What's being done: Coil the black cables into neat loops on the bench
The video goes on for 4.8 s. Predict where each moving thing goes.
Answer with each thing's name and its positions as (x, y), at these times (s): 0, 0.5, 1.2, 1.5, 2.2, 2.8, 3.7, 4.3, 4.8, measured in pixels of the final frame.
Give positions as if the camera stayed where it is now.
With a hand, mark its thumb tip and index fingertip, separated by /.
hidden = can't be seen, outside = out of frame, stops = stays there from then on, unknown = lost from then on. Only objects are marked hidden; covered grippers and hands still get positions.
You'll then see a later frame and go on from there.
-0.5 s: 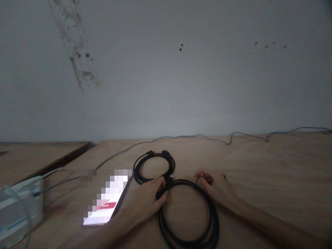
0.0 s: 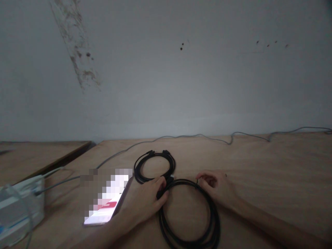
left hand: (167, 192)/(165, 192) (166, 193)/(165, 191) (167, 193)/(164, 192) (166, 193)/(164, 192) (163, 193)/(163, 190) (166, 187)/(163, 190) (169, 184)/(163, 196) (162, 188)/(166, 193) (170, 185)/(170, 185)

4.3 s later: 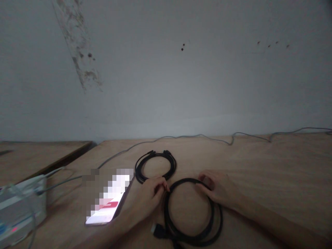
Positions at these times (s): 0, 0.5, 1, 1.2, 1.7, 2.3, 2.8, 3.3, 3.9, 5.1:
thin black twist tie: hidden hidden hidden hidden hidden hidden hidden (211, 176) (208, 176) (206, 171)
left hand: (163, 188)/(168, 193) (171, 184)/(171, 185) (174, 190)/(165, 200) (174, 189)/(160, 203) (170, 188)/(158, 202) (165, 193)/(158, 201) (166, 193)/(159, 198) (166, 193)/(159, 198) (168, 193)/(160, 200) (168, 191)/(159, 200)
right hand: (200, 185)/(200, 183) (201, 186)/(199, 184) (205, 195)/(206, 190) (201, 187)/(202, 188) (202, 190)/(201, 190) (201, 187)/(200, 187) (205, 171)/(201, 172) (213, 178)/(215, 177) (209, 178)/(210, 181) (207, 174)/(205, 175)

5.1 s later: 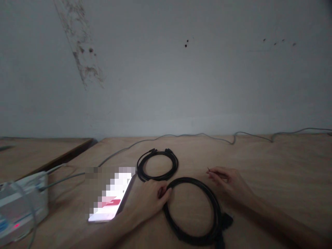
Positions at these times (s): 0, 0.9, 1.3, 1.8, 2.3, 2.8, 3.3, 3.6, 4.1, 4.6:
thin black twist tie: (209, 170) (208, 178) (208, 180) (207, 183) (202, 188) (201, 187) (200, 186) (202, 186) hidden hidden
left hand: (170, 189)/(161, 198) (175, 187)/(168, 191) (176, 188)/(172, 184) (174, 186)/(169, 187) stops
right hand: (210, 173)/(207, 174) (206, 171)/(204, 173) (208, 173)/(206, 175) (208, 173)/(206, 175) (203, 176)/(205, 179) (206, 177)/(205, 179) (206, 179)/(207, 181) (204, 179)/(205, 181) (206, 185)/(200, 186) unknown

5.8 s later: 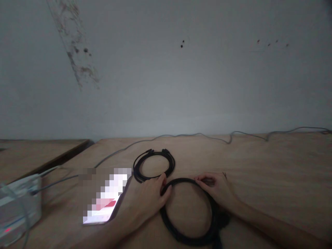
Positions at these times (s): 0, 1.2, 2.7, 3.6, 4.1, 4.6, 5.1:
right hand: (197, 180)/(195, 182) (199, 180)/(201, 181) (197, 186)/(198, 179) (195, 180)/(197, 184) (198, 182)/(197, 186) (196, 185)/(195, 190) (199, 187)/(194, 190)

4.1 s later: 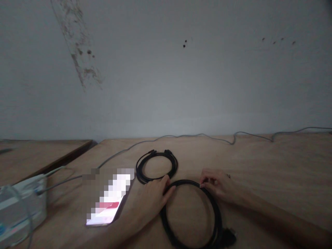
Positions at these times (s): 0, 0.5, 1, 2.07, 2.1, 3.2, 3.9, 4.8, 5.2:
right hand: (202, 184)/(201, 188) (200, 187)/(199, 191) (203, 189)/(197, 192) (202, 188)/(208, 194) (202, 188)/(208, 194) (204, 186)/(205, 191) (206, 187)/(204, 190) stops

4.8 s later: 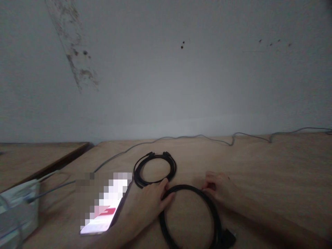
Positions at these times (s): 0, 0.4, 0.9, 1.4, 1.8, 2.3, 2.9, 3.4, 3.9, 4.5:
large coiled black cable: (190, 220) (190, 221) (190, 221) (191, 222) (191, 223) (191, 224) (191, 225) (179, 222) (179, 222) (186, 225)
left hand: (173, 193)/(168, 194) (173, 194)/(167, 195) (173, 193)/(167, 195) (173, 194)/(168, 195) (173, 194)/(167, 196) (173, 194)/(168, 195) (172, 195)/(167, 192) (163, 192)/(151, 194) (164, 192)/(153, 199) (168, 195)/(157, 206)
right hand: (206, 189)/(204, 193) (205, 190)/(203, 193) (200, 186)/(204, 191) (200, 190)/(204, 191) (201, 189)/(201, 193) (201, 194)/(200, 193) (194, 190)/(203, 196) (185, 189)/(193, 193) (186, 189)/(195, 195) (191, 194)/(201, 200)

